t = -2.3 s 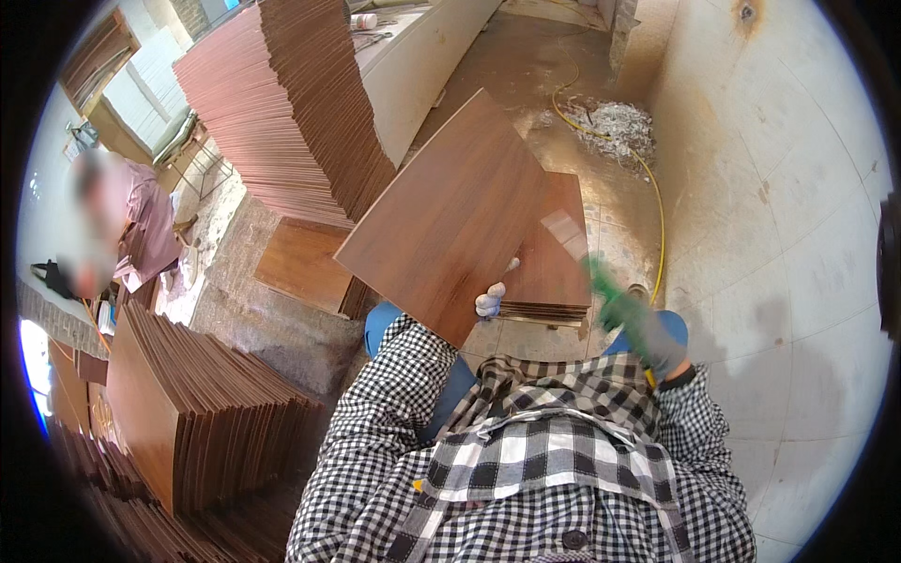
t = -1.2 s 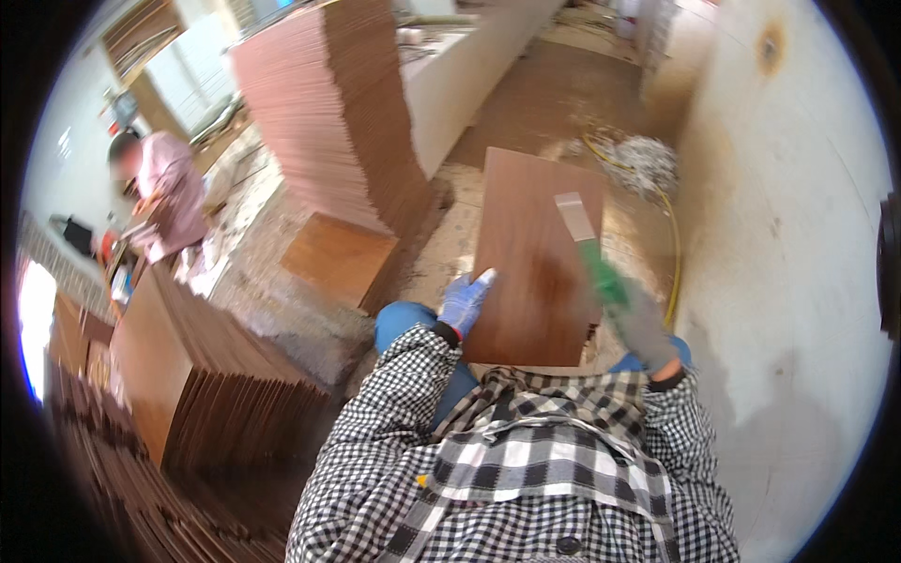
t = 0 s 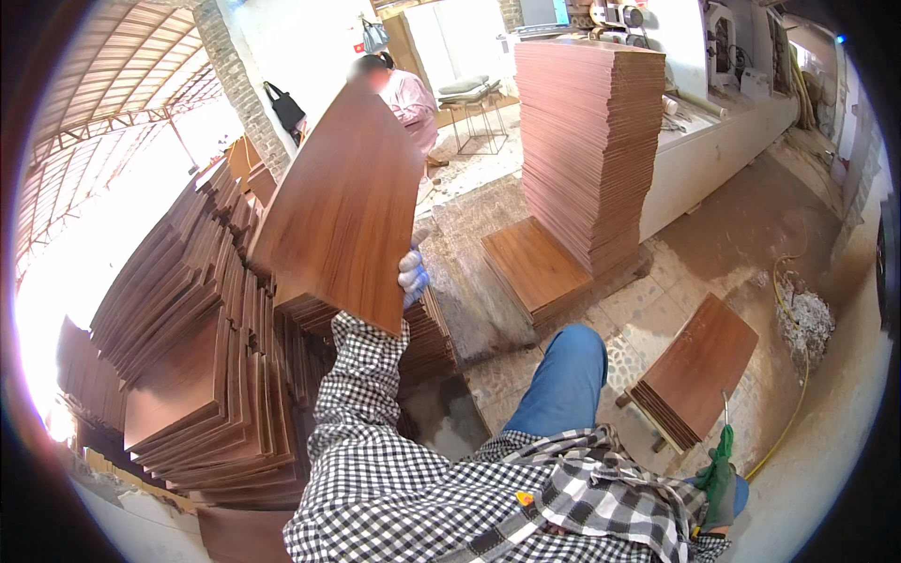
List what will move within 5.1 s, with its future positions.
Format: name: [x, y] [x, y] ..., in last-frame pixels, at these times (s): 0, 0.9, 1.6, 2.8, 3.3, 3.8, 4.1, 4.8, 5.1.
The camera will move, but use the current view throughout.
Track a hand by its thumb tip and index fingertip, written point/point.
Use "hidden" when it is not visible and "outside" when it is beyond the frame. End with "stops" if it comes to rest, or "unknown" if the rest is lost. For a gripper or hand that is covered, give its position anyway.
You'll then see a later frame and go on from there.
green air blow gun: [724, 445] [722, 447] [727, 451] [699, 484] [702, 427] [673, 389] [718, 438] [662, 514] [675, 451]
brown wooden panel: [345, 208] [323, 221] [336, 240] [338, 225] stops
brown wooden panel: [701, 363] [701, 363] [701, 363] [701, 363] [713, 369] [679, 389] [675, 396] [677, 382] [660, 292]
left hand: [376, 238]/[414, 240] [262, 219]/[259, 219] [388, 238]/[383, 232] [656, 399]/[641, 374] [646, 399]/[632, 403] [627, 396]/[619, 403] [628, 375]/[626, 386] [631, 352]/[627, 350] [655, 332]/[669, 353]
right hand: [727, 454]/[717, 448] [723, 462]/[710, 458] [725, 465]/[714, 460] [690, 496]/[702, 493] [694, 437]/[699, 448] [669, 390]/[678, 400] [715, 441]/[718, 447] [681, 530]/[696, 515] [654, 486]/[687, 440]

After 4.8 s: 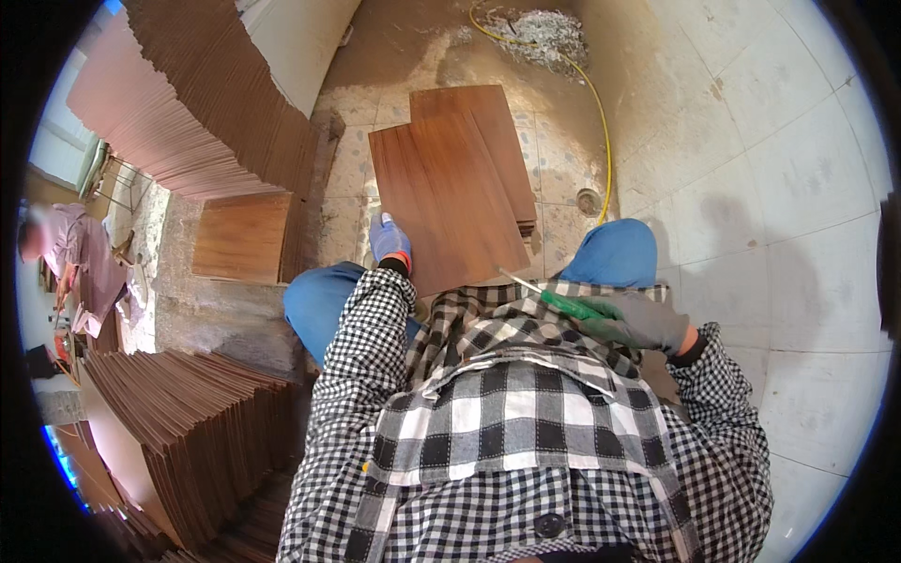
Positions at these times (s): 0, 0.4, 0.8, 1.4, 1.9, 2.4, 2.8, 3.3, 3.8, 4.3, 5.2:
green air blow gun: [563, 304] [507, 272] [446, 252] [514, 244] [524, 100] [532, 329] [536, 249] [503, 158] [551, 200] [542, 211] [546, 210]
brown wooden panel: [445, 201] [341, 162] [350, 159] [342, 159] [380, 160] [353, 159] [421, 151] [422, 143] [102, 346] [132, 432] [128, 481]
left hand: [383, 211]/[381, 211] [381, 183]/[412, 185] [362, 172]/[430, 166] [365, 172]/[420, 170] [387, 180]/[445, 187] [380, 172]/[423, 175] [379, 171]/[383, 178] [374, 179]/[379, 177] [77, 400]/[80, 395] [134, 496]/[128, 496] [152, 407]/[152, 413]
right hand: [596, 302]/[594, 273] [526, 315]/[509, 252] [475, 289]/[454, 230] [533, 268]/[522, 224] [518, 124]/[514, 113] [561, 342]/[535, 318] [549, 268]/[548, 230] [523, 180]/[502, 149] [560, 212]/[556, 215] [551, 222]/[548, 224] [559, 224]/[556, 224]

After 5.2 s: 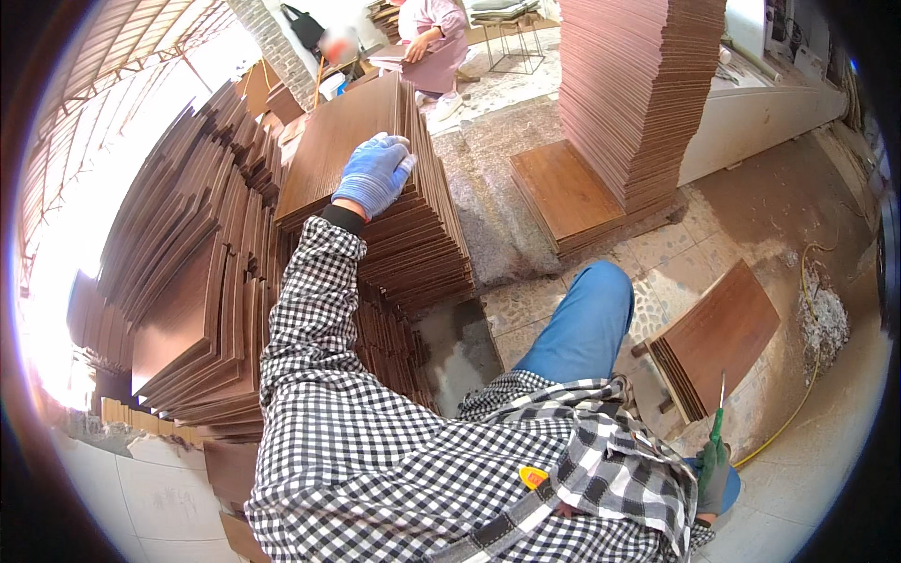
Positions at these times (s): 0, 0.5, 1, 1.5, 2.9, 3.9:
green air blow gun: [717, 431] [720, 412] [702, 424] [700, 431] [733, 444] [697, 460]
brown wooden panel: [338, 144] [351, 142] [360, 146] [364, 109] [375, 133] [375, 133]
brown wooden panel: [724, 332] [724, 332] [724, 332] [724, 332] [728, 342] [697, 341]
left hand: [411, 160]/[402, 160] [309, 126]/[302, 125] [309, 142]/[301, 142] [424, 142]/[420, 121] [666, 329]/[663, 320] [627, 341]/[638, 325]
right hand: [710, 447]/[707, 446] [717, 427]/[708, 427] [701, 433]/[691, 434] [696, 445]/[686, 450] [731, 443]/[718, 445] [685, 466]/[687, 471]

